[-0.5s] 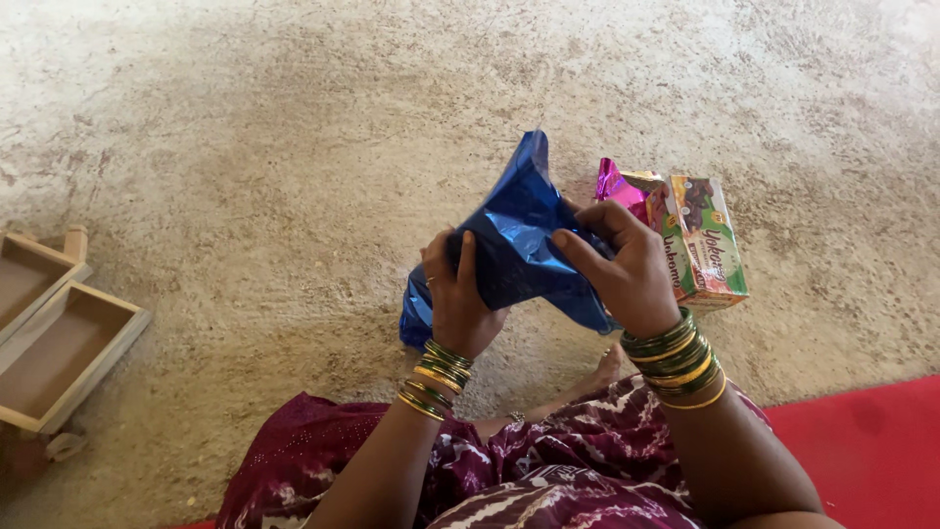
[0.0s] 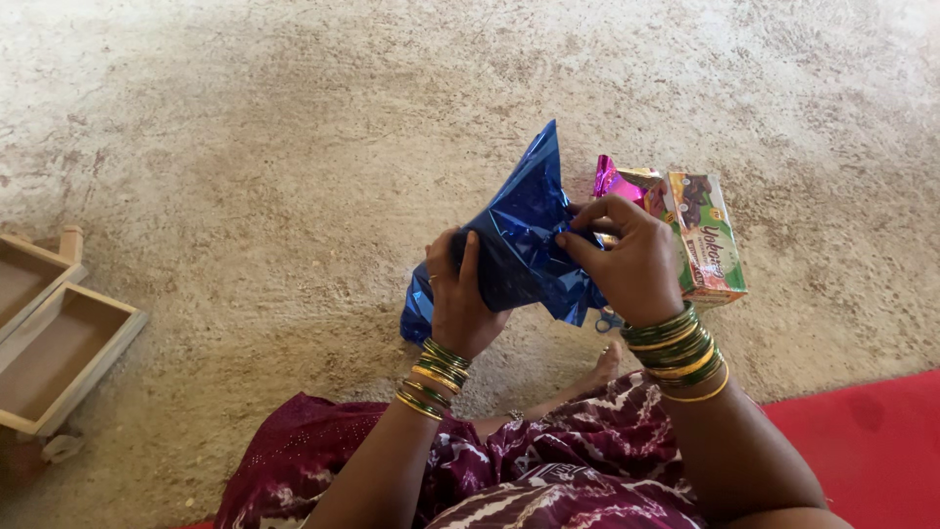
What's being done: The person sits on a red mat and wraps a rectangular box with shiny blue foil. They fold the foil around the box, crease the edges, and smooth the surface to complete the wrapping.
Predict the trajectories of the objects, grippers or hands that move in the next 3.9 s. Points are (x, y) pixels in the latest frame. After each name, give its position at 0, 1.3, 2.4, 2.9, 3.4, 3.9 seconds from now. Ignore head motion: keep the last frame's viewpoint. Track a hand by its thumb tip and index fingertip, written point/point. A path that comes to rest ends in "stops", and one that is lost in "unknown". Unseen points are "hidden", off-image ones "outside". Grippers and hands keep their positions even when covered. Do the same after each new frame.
box wrapped in blue foil: (517, 250) (521, 248) (530, 263) (532, 264) (531, 270) (527, 270)
left hand: (515, 291)/(470, 233) (529, 302)/(468, 222) (535, 316)/(485, 228) (538, 322)/(489, 228) stops
right hand: (564, 239)/(579, 228) (620, 234)/(597, 202) (623, 268)/(568, 249) (600, 259)/(586, 206) (607, 268)/(559, 252) (593, 330)/(555, 248)

